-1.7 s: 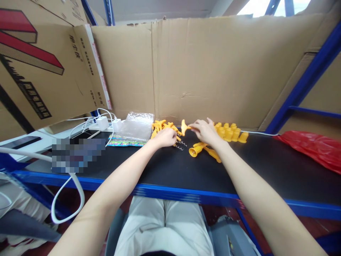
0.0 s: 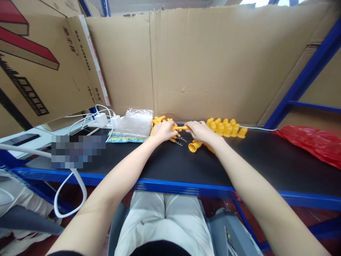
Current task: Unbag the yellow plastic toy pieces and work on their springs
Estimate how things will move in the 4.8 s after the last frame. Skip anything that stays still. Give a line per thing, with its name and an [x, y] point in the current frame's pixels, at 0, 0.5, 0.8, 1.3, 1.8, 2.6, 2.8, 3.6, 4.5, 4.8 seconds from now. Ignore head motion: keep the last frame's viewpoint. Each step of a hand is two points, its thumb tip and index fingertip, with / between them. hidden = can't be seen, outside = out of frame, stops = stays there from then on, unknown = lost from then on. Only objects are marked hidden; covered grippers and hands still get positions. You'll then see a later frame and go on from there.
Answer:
yellow flared plastic sleeve: [186, 128] [186, 128] [187, 126] [192, 123] [223, 115] [220, 131] [219, 134] hidden hidden hidden
yellow flared plastic sleeve: [194, 146] [194, 146] [194, 146] [194, 146] [194, 146] [194, 146] [194, 146] [200, 146] [187, 130] [186, 128]
left hand: [175, 131]/[174, 126] [174, 131]/[173, 126] [175, 131]/[173, 125] [162, 125]/[164, 121] [159, 127]/[162, 126] [163, 124]/[163, 126] [162, 124]/[163, 125] [167, 125]/[170, 125] [177, 130]/[180, 124] [175, 129]/[176, 123]
right hand: [188, 130]/[185, 129] [187, 130]/[185, 127] [189, 127]/[187, 125] [191, 125]/[188, 122] [218, 114]/[222, 115] unknown

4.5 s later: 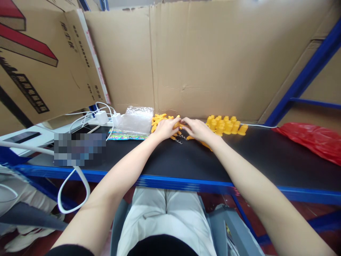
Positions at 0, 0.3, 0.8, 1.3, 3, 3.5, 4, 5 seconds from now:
yellow flared sleeve with T-handle: [205, 144] [205, 144] [205, 144] [205, 144] [205, 144] [205, 144] [205, 144] [203, 135]
left hand: [178, 127]/[180, 121] [176, 126]/[176, 120] [175, 126]/[175, 120] [176, 126]/[175, 121] [169, 126]/[171, 123] [169, 126]/[172, 123] [174, 125]/[174, 124] [178, 139]/[178, 124]
right hand: [184, 127]/[180, 124] [187, 125]/[186, 126] [187, 127]/[186, 125] [192, 127]/[191, 123] unknown

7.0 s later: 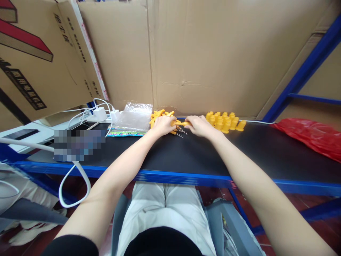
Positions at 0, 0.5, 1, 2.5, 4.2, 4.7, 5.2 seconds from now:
yellow flared sleeve with T-handle: [187, 124] [187, 122] [187, 123] [234, 127] hidden hidden hidden
left hand: [175, 126]/[176, 121] [175, 125]/[175, 120] [174, 126]/[175, 120] [168, 123]/[172, 119] [168, 124]/[172, 122] [169, 121]/[170, 119] [174, 124]/[174, 120]
right hand: [186, 126]/[186, 124] [187, 122]/[185, 121] [185, 125]/[185, 123] [226, 123]/[236, 120] [226, 117]/[227, 115] unknown

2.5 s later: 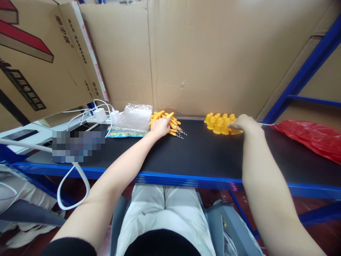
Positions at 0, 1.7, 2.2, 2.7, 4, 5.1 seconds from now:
yellow flared plastic sleeve: hidden hidden hidden hidden [197, 128] [190, 126]
right hand: [226, 124]/[236, 122] [226, 118]/[227, 116] unknown

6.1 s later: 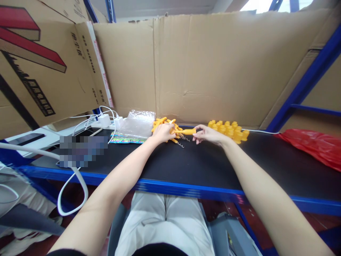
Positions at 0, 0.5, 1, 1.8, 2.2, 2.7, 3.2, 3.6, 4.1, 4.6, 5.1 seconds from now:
yellow flared plastic sleeve: [190, 132] [188, 133] [189, 133] [187, 133] [189, 134] [188, 134] [188, 137] [201, 131] [206, 136] [206, 133] [207, 130]
yellow T-handle with metal spiral: [177, 132] [176, 132] [177, 132] [176, 132] [177, 133] [176, 132] [178, 133] [194, 126] [198, 129] [200, 127] [202, 126]
left hand: [174, 134]/[174, 130] [174, 134]/[174, 130] [174, 135]/[174, 130] [174, 135]/[174, 131] [174, 135]/[175, 131] [173, 135]/[174, 131] [173, 134]/[176, 130] [174, 130]/[178, 120] [174, 132]/[176, 132] stops
right hand: [191, 135]/[193, 132] [190, 134]/[192, 134] [191, 130]/[193, 138] [190, 133]/[190, 135] [191, 135]/[191, 136] [190, 137]/[191, 136] [184, 138]/[184, 136] [198, 131]/[199, 130] [203, 136]/[203, 133] [205, 132]/[207, 133] [203, 129]/[206, 129]

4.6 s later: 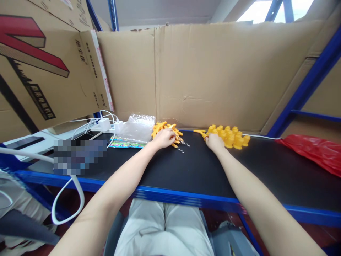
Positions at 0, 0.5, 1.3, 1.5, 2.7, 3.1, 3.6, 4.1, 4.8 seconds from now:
yellow flared plastic sleeve: hidden hidden hidden hidden [196, 143] [196, 140] [195, 137] [192, 139] [190, 138]
yellow T-handle with metal spiral: hidden hidden hidden hidden hidden hidden [168, 125] [172, 131] [176, 135]
left hand: [175, 138]/[177, 139] [175, 138]/[177, 139] [175, 137]/[176, 140] [175, 137]/[175, 140] [172, 137]/[176, 135] [170, 137]/[173, 136] [169, 128]/[173, 124] [169, 134]/[172, 132] [171, 136]/[172, 133]
right hand: [205, 137]/[207, 138] [203, 134]/[206, 134] [210, 137]/[210, 136] [218, 131]/[217, 129] [194, 139]/[197, 139] [191, 145]/[195, 143] [194, 142]/[195, 138] [193, 143]/[191, 139] [189, 142]/[186, 138]

